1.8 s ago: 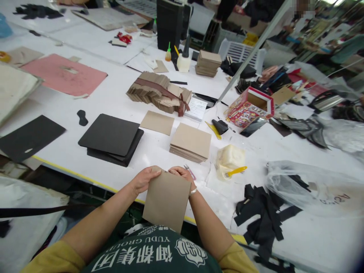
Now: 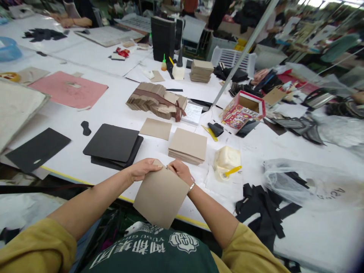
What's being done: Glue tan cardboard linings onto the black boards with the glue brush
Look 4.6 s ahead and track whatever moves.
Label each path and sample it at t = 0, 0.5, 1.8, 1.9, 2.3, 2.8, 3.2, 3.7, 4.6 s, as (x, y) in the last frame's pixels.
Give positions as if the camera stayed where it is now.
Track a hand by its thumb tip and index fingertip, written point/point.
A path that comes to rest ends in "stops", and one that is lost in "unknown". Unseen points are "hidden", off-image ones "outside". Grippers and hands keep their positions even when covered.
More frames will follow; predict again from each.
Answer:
tan cardboard-lined board: (162, 196) (160, 199) (123, 193) (111, 183) (98, 180) (112, 183) (114, 199) (107, 216) (150, 211)
left hand: (162, 167)/(162, 169) (158, 169)/(159, 169) (140, 212)/(147, 205) (134, 217)/(145, 211) (114, 231)/(128, 226) (129, 220)/(142, 217) (134, 222)/(148, 216) (135, 246)/(149, 237) (148, 214)/(153, 205)
right hand: (168, 165)/(170, 171) (165, 168)/(167, 175) (162, 186)/(166, 201) (154, 200)/(162, 206) (145, 215)/(145, 219) (153, 208)/(154, 211) (159, 203)/(161, 198) (153, 222)/(157, 218) (161, 203)/(164, 200)

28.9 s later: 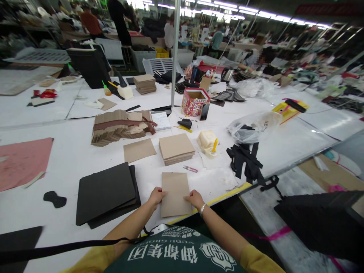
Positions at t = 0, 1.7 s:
tan cardboard-lined board: (176, 193) (186, 152)
left hand: (166, 187)/(166, 188) (169, 158)/(172, 164)
right hand: (186, 198)/(189, 196) (200, 153)/(195, 152)

